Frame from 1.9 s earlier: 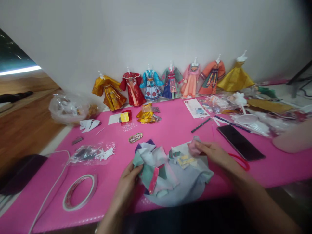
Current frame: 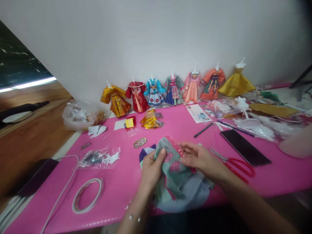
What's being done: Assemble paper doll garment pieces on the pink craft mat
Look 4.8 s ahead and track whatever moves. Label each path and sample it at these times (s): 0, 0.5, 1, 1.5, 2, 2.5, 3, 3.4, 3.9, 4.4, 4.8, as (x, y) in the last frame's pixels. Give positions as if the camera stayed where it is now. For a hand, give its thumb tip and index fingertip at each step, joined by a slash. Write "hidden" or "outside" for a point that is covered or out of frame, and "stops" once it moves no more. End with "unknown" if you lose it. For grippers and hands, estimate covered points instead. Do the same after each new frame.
green fabric garment piece with pink trim: (173, 166) (170, 173) (170, 173) (188, 167) (186, 163) (171, 165) (171, 170) (173, 171) (169, 166) (175, 178) (174, 180)
left hand: (167, 150)/(167, 159) (158, 169)/(159, 164) (157, 166)/(156, 164) (183, 172)/(178, 170) (164, 166)/(155, 163) (149, 157)/(146, 155) (144, 161)/(145, 161) (150, 182)/(150, 182) (138, 168)/(137, 172) (146, 171)/(146, 170) (138, 185)/(139, 186)
right hand: (179, 161)/(176, 148) (187, 168)/(185, 152) (192, 164)/(187, 155) (190, 151)/(192, 155) (208, 141)/(210, 139) (207, 162)/(201, 137) (196, 165)/(190, 152) (195, 165)/(190, 154) (202, 158)/(201, 159) (199, 161)/(199, 164) (202, 178)/(201, 178)

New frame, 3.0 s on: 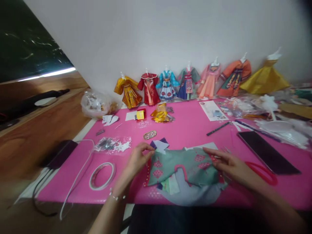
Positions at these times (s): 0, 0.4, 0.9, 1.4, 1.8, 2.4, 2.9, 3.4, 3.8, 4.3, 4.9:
green fabric garment piece with pink trim: (180, 164) (182, 165) (180, 159) (184, 172) (183, 173) (183, 172) (181, 174) (188, 174) (188, 173) stops
left hand: (154, 152)/(155, 152) (158, 172)/(159, 172) (149, 158)/(149, 161) (155, 161)/(156, 160) (147, 173)/(148, 174) (155, 176)/(157, 179) (145, 166)/(147, 169) (145, 174)/(147, 175) (149, 173)/(149, 172) (143, 170)/(144, 175) (115, 196)/(113, 206)
right hand: (208, 162)/(202, 149) (207, 163)/(202, 151) (218, 156)/(216, 157) (211, 158)/(210, 162) (214, 176)/(212, 176) (201, 182)/(199, 186) (180, 173)/(178, 178) (159, 165)/(158, 168) stops

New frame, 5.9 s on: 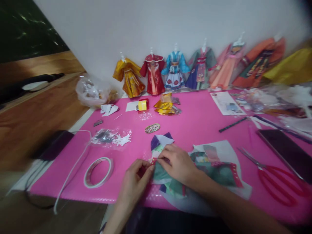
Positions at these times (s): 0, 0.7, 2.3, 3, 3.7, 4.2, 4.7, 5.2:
green fabric garment piece with pink trim: (197, 174) (197, 175) (189, 173) (192, 174) (192, 175) (195, 176) (206, 174) (191, 170)
left hand: (152, 165)/(151, 170) (161, 174)/(156, 182) unknown
right hand: (160, 158)/(159, 161) (159, 162)/(159, 165) (237, 162)/(237, 166) (233, 162)/(235, 168) unknown

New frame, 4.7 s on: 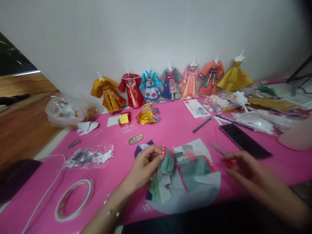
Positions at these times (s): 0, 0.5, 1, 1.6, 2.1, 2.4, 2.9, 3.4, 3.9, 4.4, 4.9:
green fabric garment piece with pink trim: (179, 170) (170, 171) (169, 168) (167, 168) (167, 169) (167, 170) (168, 172) (169, 172) (169, 172) (170, 172) (171, 168)
left hand: (167, 154)/(161, 158) (160, 153)/(158, 159) (158, 153)/(160, 160) (161, 157)/(160, 161) (163, 157)/(162, 162) (162, 158)/(162, 162) (163, 159)/(163, 164) (163, 160)/(164, 163) (163, 160)/(164, 164) (164, 160)/(164, 164) (160, 159)/(160, 162)
right hand: (226, 167)/(223, 161) (161, 154)/(163, 157) (162, 155)/(167, 159) (165, 157)/(163, 157) (166, 156)/(164, 159) (166, 158)/(165, 161) (166, 157)/(164, 162) (166, 155)/(165, 161) (167, 157)/(167, 162) (166, 157)/(166, 162) (169, 146)/(169, 152)

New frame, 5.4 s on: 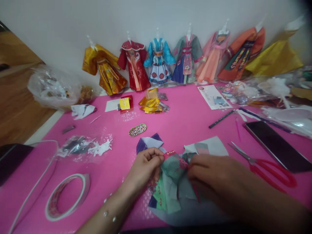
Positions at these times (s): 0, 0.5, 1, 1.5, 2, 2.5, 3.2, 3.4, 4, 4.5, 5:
green fabric garment piece with pink trim: (184, 175) (189, 175) (191, 174) (184, 183) (183, 183) (182, 182) (184, 182) (183, 181) (180, 176) (191, 172) (187, 173)
left hand: (166, 158)/(164, 160) (171, 161)/(168, 163) (173, 173)/(172, 169) (175, 173)/(176, 177) (176, 172)/(175, 178) (176, 174)/(176, 180) (174, 174)/(175, 175) (175, 172)/(175, 174) (173, 166)/(172, 170) (169, 163)/(171, 167) (169, 167)/(171, 169)
right hand: (196, 178)/(196, 188) (191, 192)/(190, 200) (197, 196)/(197, 207) (182, 173)/(179, 177) (182, 172)/(177, 176) (180, 173)/(176, 176) (186, 168)/(176, 169) (183, 169)/(174, 170) (184, 174)/(178, 176) (169, 187)/(171, 198) (173, 195)/(172, 206)

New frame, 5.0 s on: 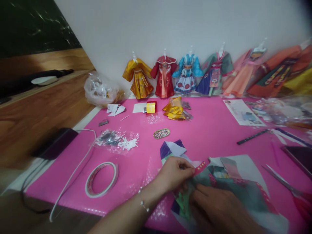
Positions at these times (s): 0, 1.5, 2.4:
green fabric garment piece with pink trim: (214, 183) (206, 183) (219, 195)
left hand: (194, 173)/(196, 175) (193, 167)/(193, 170) (206, 176)/(197, 179)
right hand: (199, 202)/(198, 214) (184, 145)/(183, 152) (209, 166)/(215, 178)

